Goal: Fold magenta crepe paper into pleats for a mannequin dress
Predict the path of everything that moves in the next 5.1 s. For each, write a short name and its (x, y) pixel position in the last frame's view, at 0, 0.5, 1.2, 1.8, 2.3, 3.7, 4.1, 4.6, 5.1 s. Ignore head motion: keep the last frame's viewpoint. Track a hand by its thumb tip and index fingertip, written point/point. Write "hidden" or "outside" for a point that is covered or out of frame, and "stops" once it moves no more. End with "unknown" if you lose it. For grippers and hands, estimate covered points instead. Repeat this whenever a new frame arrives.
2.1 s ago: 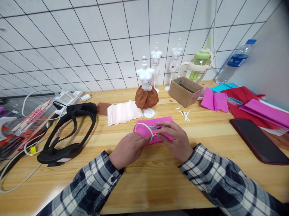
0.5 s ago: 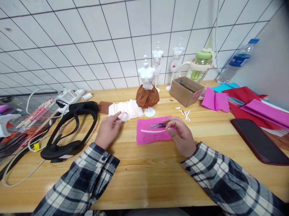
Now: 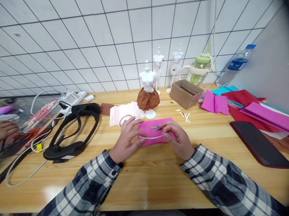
white tape strip: (153, 137) (148, 139) (142, 141) (141, 142) (141, 143) (148, 142) stops
left hand: (143, 138)/(145, 137) (142, 139)/(145, 139) (140, 136)/(143, 136) (141, 136)/(143, 137) (142, 138)/(143, 136) (143, 144)/(143, 137) stops
right hand: (164, 133)/(163, 136) (157, 142)/(152, 130) (150, 137)/(150, 140) (149, 140)/(149, 143) (148, 140)/(149, 142) (154, 140)/(149, 131) (154, 139)/(152, 134) (154, 140)/(154, 133) (161, 139)/(156, 135)

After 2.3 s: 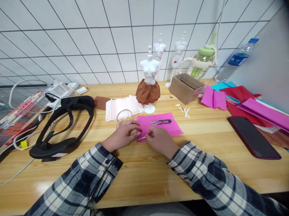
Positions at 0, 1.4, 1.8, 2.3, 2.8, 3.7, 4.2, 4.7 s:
white tape strip: (142, 138) (150, 138) stops
left hand: (141, 133)/(142, 131) (142, 140)/(142, 132) (142, 139)/(142, 131) (141, 139)/(142, 131) (141, 140)/(142, 132) (140, 139)/(141, 132) (148, 135)/(145, 132) (142, 137)/(140, 131)
right hand: (148, 135)/(148, 137) (154, 135)/(148, 126) (154, 134)/(151, 129) (154, 135)/(153, 128) (160, 134)/(155, 130) (164, 131)/(161, 128) (154, 135)/(155, 133) (153, 136)/(155, 133)

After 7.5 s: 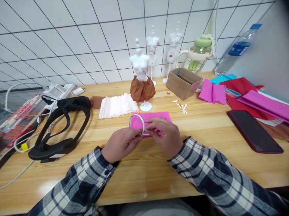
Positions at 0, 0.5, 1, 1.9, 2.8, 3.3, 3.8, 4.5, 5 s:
thin double-sided tape roll: (137, 125) (137, 125) (114, 119) (109, 118) stops
white tape strip: hidden (145, 127) (144, 127) (142, 126) (147, 135) (163, 134) stops
left hand: (140, 139)/(143, 133) (134, 134)/(136, 136) (110, 118)/(111, 127) (137, 131)/(138, 133) (145, 138)/(147, 134) (152, 148)/(156, 136) (152, 148)/(156, 135) (154, 149)/(159, 134) (155, 147)/(157, 131)
right hand: (148, 129)/(145, 130) (151, 126)/(151, 127) (151, 130)/(151, 133) (152, 127)/(148, 125) (149, 132)/(147, 133) (165, 129)/(162, 128) (165, 130)/(163, 129) stops

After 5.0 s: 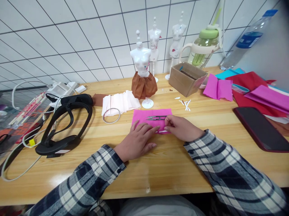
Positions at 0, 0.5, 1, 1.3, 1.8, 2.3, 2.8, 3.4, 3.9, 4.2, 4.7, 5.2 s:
magenta crepe paper sheet: (153, 121) (153, 121) (153, 121) (153, 121) (153, 121) (153, 121) (153, 121) (155, 123) (154, 124) (152, 126) (154, 124) (147, 119)
black thread snips: (157, 118) (157, 118) (157, 118) (157, 118) (157, 118) (157, 118) (157, 118) (159, 118) (160, 120) (159, 121) (179, 103) (182, 98)
left hand: (156, 145)/(159, 128) (157, 146)/(161, 131) (157, 145)/(160, 132) (157, 146)/(160, 132) (157, 147)/(160, 132) (155, 147)/(161, 131) (156, 148)/(161, 133) (155, 147)/(161, 133) (156, 148)/(161, 135) (146, 135)/(151, 127) (136, 127)/(132, 128) (141, 127)/(137, 117)
right hand: (167, 127)/(167, 127) (167, 127)/(167, 127) (168, 130)/(167, 125) (173, 128)/(170, 126) (179, 128)/(182, 124) (176, 126)/(179, 121) (165, 129)/(169, 123) (166, 122)/(168, 120) (166, 122)/(167, 123) (162, 122)/(162, 119) (183, 104)/(182, 104) (145, 144)/(135, 132)

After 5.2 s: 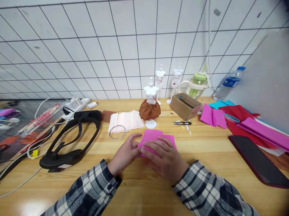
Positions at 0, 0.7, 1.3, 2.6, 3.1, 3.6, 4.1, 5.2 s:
white tape strip: (149, 151) (150, 147) (151, 150) hidden hidden hidden (153, 146) (149, 144)
white tape strip: hidden hidden hidden hidden hidden hidden (169, 146) (162, 145)
left hand: (146, 147)/(143, 136) (140, 144)/(155, 157) (151, 153)/(152, 155) (149, 157)/(149, 159) (150, 156)/(154, 157) (150, 153)/(148, 159) (148, 152)/(150, 157) (145, 147)/(147, 150)
right hand: (149, 164)/(141, 151) (162, 147)/(152, 145) (155, 153)/(154, 153) (155, 154)/(153, 155) (156, 154)/(155, 155) (154, 153)/(153, 155) (152, 156)/(148, 153) (150, 163)/(144, 148)

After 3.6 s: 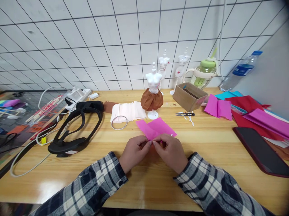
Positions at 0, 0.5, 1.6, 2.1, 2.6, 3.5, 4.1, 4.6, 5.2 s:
white tape strip: hidden (154, 136) (150, 134) (156, 136) hidden hidden (152, 143) (153, 141) (154, 138)
white tape strip: hidden (171, 135) (164, 135) (168, 132) (169, 132) (169, 130) (173, 136) (173, 135) (158, 148)
left hand: (151, 142)/(150, 148) (150, 141)/(151, 146) (146, 137)/(148, 140) (150, 141)/(151, 146) (151, 145)/(149, 151) (153, 144)/(153, 146) (152, 144)/(150, 149) (152, 144)/(153, 147) (141, 137)/(146, 135)
right hand: (155, 142)/(154, 144) (153, 145)/(150, 142) (152, 151)/(146, 137) (154, 145)/(151, 141) (155, 146)/(153, 147) (154, 143)/(153, 143) (153, 145)/(151, 144) (155, 144)/(153, 144) (160, 140)/(160, 141)

